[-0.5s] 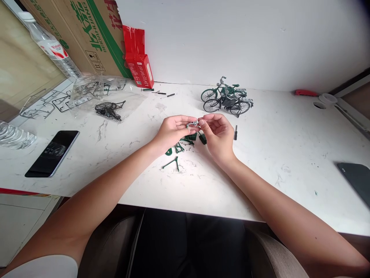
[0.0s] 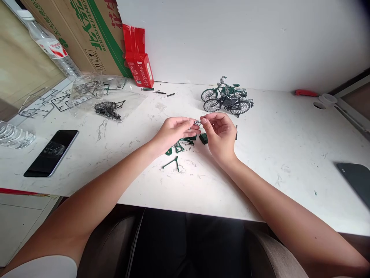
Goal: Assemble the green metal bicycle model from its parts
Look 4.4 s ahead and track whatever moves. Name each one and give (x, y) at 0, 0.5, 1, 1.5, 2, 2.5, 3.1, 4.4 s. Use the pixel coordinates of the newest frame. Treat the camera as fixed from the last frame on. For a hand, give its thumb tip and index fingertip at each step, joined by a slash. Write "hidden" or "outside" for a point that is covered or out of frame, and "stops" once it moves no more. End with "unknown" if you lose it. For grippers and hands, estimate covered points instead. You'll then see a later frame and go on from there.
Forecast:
left hand: (197, 120)/(199, 123) (197, 120)/(199, 122) (197, 119)/(196, 119) (197, 119)/(196, 120) (194, 120)/(195, 120) (194, 120)/(193, 117) stops
right hand: (203, 119)/(207, 118) (202, 118)/(206, 117) (201, 117)/(200, 121) (202, 118)/(200, 120) stops

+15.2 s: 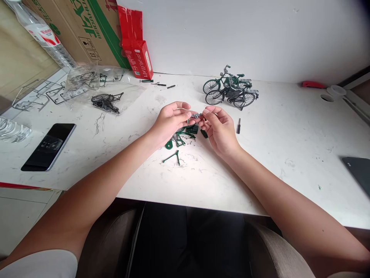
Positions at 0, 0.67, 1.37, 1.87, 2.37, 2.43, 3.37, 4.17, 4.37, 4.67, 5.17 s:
small silver model handlebar with green grips: (197, 116) (196, 115) (195, 117) (195, 118) (196, 117) (197, 116) (189, 108) (184, 100) (192, 106) (195, 108) (194, 110)
left hand: (195, 113)/(188, 109) (195, 114)/(187, 108) (195, 114)/(188, 110) (192, 115)/(190, 111) (196, 112)/(190, 111) (197, 113)/(190, 111) (189, 108)/(184, 103) (184, 103)/(184, 99) (189, 109)/(190, 104) (191, 111)/(192, 107) (195, 117)/(194, 110)
right hand: (204, 108)/(207, 110) (202, 110)/(207, 110) (202, 109)/(206, 110) (202, 109)/(206, 111) (206, 106)/(205, 113) (205, 106)/(205, 113) (204, 109)/(202, 114) (201, 142)/(200, 129) (200, 147)/(196, 128) (200, 144)/(197, 130) (203, 135)/(202, 133)

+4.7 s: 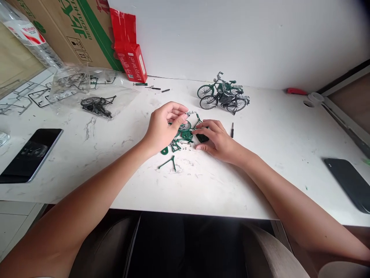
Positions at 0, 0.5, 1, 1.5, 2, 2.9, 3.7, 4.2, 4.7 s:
small silver model handlebar with green grips: (190, 114) (189, 115) (188, 115) (189, 114) (190, 116) (191, 118) (189, 117) (190, 120) (191, 122)
thin silver bent brake lever rod: (194, 146) (194, 146) (194, 146) (194, 146) (194, 145) (200, 153) (206, 155) (207, 158) (201, 139)
left hand: (186, 116)/(187, 112) (190, 122)/(189, 115) (189, 121)/(187, 113) (190, 122)/(187, 113) (190, 124)/(188, 114) (191, 125)/(189, 115) (190, 123)/(189, 114) (193, 126)/(192, 119) (195, 126)/(191, 122)
right hand: (195, 149)/(192, 135) (198, 140)/(197, 138) (199, 138)/(197, 140) (197, 143)/(194, 139) (194, 154)/(195, 141) (199, 163)/(205, 150) (201, 159)/(201, 148) (203, 156)/(207, 160) (206, 136)/(198, 137)

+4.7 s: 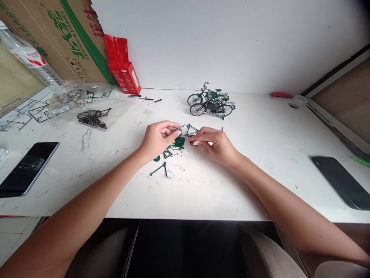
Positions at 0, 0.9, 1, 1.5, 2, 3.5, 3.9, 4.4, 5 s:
small silver model handlebar with green grips: (180, 128) (187, 136) stops
thin silver bent brake lever rod: (188, 144) (191, 139) (191, 138) (191, 135) (193, 134) hidden hidden hidden hidden
left hand: (184, 132)/(180, 128) (189, 140)/(186, 137) (189, 141)/(188, 137) (196, 141)/(195, 133) (191, 137)/(194, 132) (189, 132)/(192, 133) stops
right hand: (193, 141)/(187, 143) (193, 139)/(196, 135) (194, 138)/(197, 136) (195, 133)/(195, 134) (196, 133)/(196, 134) (193, 134)/(192, 134) (195, 133)/(192, 133) (195, 133)/(193, 136) (195, 133)/(193, 137)

